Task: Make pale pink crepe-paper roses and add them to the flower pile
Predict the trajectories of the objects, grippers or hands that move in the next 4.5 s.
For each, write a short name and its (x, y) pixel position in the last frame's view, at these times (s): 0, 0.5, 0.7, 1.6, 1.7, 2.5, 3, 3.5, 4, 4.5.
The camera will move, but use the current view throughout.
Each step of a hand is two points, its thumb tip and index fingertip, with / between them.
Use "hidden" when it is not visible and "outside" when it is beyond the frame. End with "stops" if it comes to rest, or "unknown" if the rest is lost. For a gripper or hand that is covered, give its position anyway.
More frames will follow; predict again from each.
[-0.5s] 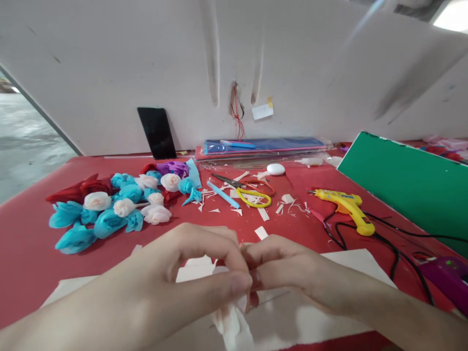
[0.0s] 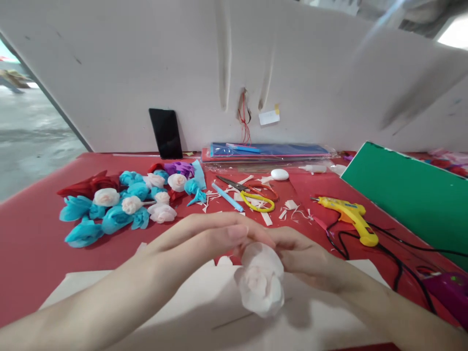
pale pink crepe-paper rose: (260, 284) (264, 284) (270, 254) (258, 239) (252, 233) (249, 227) (255, 233) (254, 240) (252, 235) (278, 307)
right hand: (264, 261)/(256, 272) (256, 258)/(258, 275) (260, 242)/(247, 249) (259, 237)/(253, 249) (252, 237)/(245, 252) (254, 231)/(245, 249) (262, 244)/(258, 266) (258, 256)/(256, 260) (249, 254)/(239, 267) (288, 281)/(263, 287)

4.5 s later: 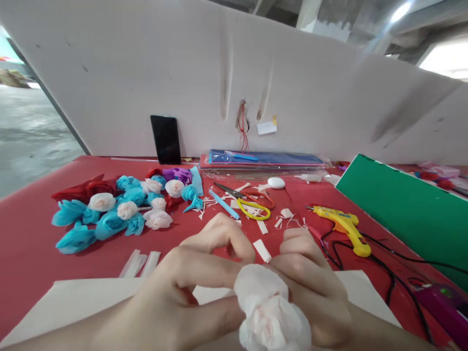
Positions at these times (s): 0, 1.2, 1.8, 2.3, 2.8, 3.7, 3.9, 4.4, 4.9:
pale pink crepe-paper rose: (271, 317) (271, 289) (265, 297) (258, 305) (262, 292) (242, 271) (234, 286) (238, 292) (246, 268)
left hand: (260, 301)/(264, 339) (249, 266)/(257, 266) (251, 261)/(251, 303) (256, 270)/(252, 320) (213, 208)/(240, 224) (200, 261)/(202, 265) (199, 265)/(203, 270) (201, 268)/(201, 276) (193, 262)/(203, 261)
right hand: (280, 291)/(257, 297) (268, 282)/(266, 307) (259, 288)/(261, 314) (252, 286)/(265, 315) (262, 283)/(264, 311) (237, 282)/(229, 302) (236, 287)/(238, 311) (236, 295)/(239, 319) (238, 280)/(237, 302)

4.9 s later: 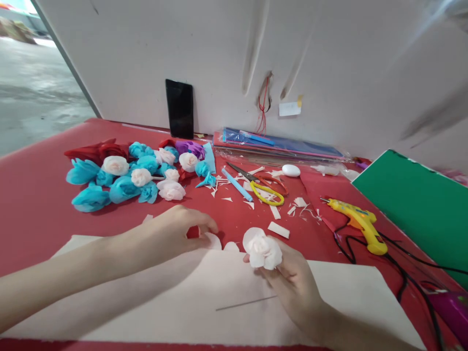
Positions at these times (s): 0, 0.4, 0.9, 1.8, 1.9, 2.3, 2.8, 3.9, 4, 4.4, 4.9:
pale pink crepe-paper rose: (263, 250) (264, 241) (274, 228) (295, 262) (288, 265) (289, 264) (293, 260) (294, 252) (294, 250) (293, 251) (285, 231)
pale pink crepe-paper petal: (211, 243) (209, 242) (218, 224) (309, 217) (312, 219) (345, 232) (328, 231) (314, 223) (315, 221) (310, 220) (300, 209)
left hand: (206, 236)/(215, 237) (200, 231)/(206, 243) (219, 210)/(214, 216) (290, 236)/(285, 258) (287, 235)/(286, 256) (283, 219)/(267, 253) (278, 220)/(257, 236) (296, 261)/(305, 257) (298, 258)/(304, 256) (293, 256)/(300, 249) (286, 230)/(293, 238)
right hand: (255, 260)/(251, 280) (255, 254)/(244, 262) (263, 236)/(251, 254) (289, 257)/(273, 263) (280, 260)/(268, 261) (285, 260)/(277, 244) (288, 249)/(288, 264) (290, 246)/(282, 257) (295, 247)/(282, 256) (282, 243)/(281, 250) (279, 241)/(278, 229)

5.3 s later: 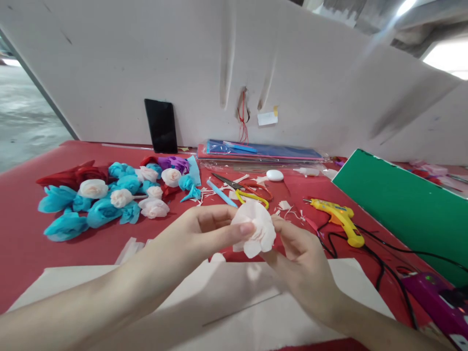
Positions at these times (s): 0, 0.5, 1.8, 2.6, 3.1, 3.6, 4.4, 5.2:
pale pink crepe-paper rose: (256, 232) (257, 223) (281, 210) (284, 208) (288, 206) (268, 224) (271, 232) (271, 240)
pale pink crepe-paper petal: (249, 214) (248, 216) (267, 212) (275, 198) (282, 194) (258, 215) (255, 220) (257, 223)
left hand: (249, 231)/(261, 229) (247, 213)/(262, 228) (259, 286)/(295, 234) (255, 270)/(274, 221) (259, 261)/(292, 223) (260, 239)/(255, 247) (261, 237)/(262, 232) (255, 242)/(274, 241)
right hand: (249, 246)/(255, 250) (251, 238)/(247, 247) (272, 222)/(273, 234) (272, 224)/(271, 226) (276, 223)/(276, 215) (257, 240)/(257, 230) (257, 245)/(253, 241) (252, 258)/(254, 269)

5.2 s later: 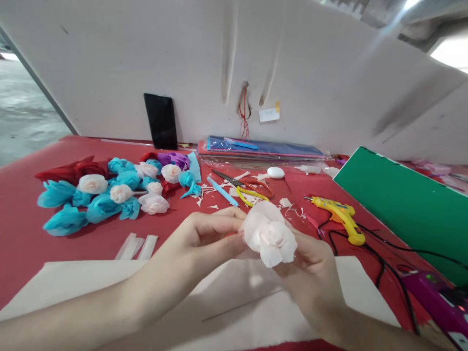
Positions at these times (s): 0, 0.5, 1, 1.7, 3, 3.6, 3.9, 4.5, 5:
pale pink crepe-paper rose: (272, 237) (269, 240) (275, 218) (271, 228) (274, 259) (261, 285) (253, 292) (251, 267) (248, 254)
pale pink crepe-paper petal: (258, 219) (253, 221) (257, 214) (255, 223) (261, 230) (252, 250) (248, 258) hidden hidden
left hand: (256, 239)/(276, 238) (264, 268)/(280, 254) (258, 240)/(276, 231) (258, 245)/(267, 248) (249, 263)/(268, 253) (252, 263)/(258, 264) unknown
right hand: (253, 254)/(254, 266) (249, 256)/(247, 250) (263, 233)/(258, 225) (256, 247)/(257, 246) (263, 259)/(265, 285) (271, 270)/(261, 283) (273, 272)/(262, 289) (272, 264)/(266, 270) (268, 258)/(265, 254)

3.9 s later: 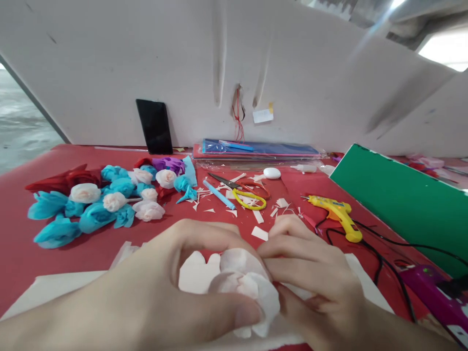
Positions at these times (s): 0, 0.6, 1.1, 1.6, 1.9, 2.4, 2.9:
pale pink crepe-paper rose: (247, 297) (242, 272) (239, 259) (245, 231) (236, 238) (233, 248) (232, 252)
right hand: (266, 276)/(255, 294) (266, 268)/(258, 275) (262, 262)/(256, 258) (257, 238)/(256, 246) (248, 252)/(243, 259) (253, 255)/(246, 270) (253, 257)/(246, 264)

